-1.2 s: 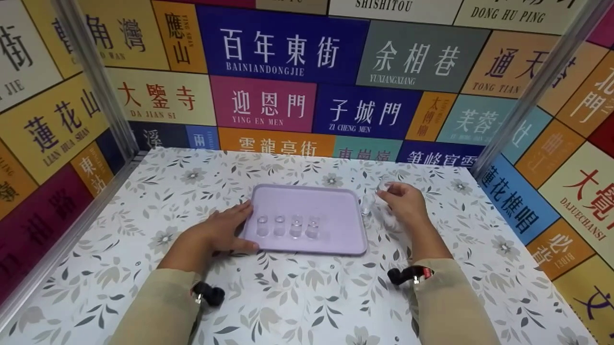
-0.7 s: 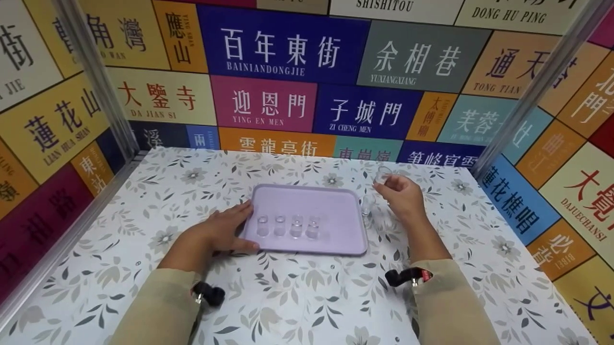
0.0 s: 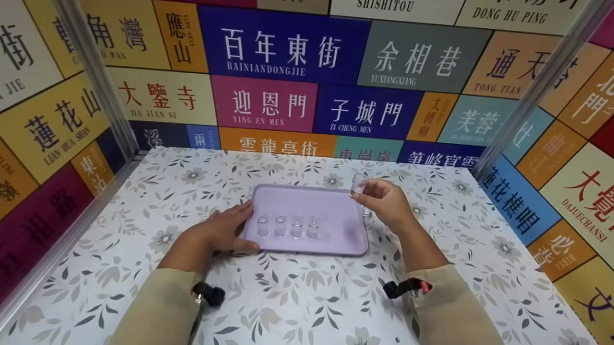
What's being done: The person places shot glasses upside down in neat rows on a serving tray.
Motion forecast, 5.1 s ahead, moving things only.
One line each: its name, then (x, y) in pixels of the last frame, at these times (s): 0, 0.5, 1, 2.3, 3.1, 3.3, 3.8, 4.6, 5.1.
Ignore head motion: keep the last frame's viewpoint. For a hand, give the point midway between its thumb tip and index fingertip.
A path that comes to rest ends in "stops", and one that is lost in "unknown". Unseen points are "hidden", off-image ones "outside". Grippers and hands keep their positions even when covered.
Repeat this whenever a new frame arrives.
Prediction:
clear shot glass: (358, 185) (351, 188) (345, 188) (333, 226) stops
right hand: (361, 188) (356, 190) (357, 184) (339, 213) (340, 215) (346, 209) (359, 200) (379, 191) (379, 194)

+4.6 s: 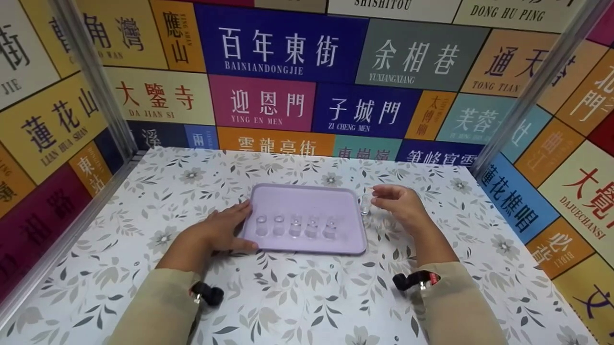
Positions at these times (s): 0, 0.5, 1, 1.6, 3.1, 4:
clear shot glass: (366, 209) (366, 209) (366, 209) (365, 209) (352, 184) (344, 199)
right hand: (378, 190) (378, 192) (372, 203) (370, 207) (359, 188) (356, 189)

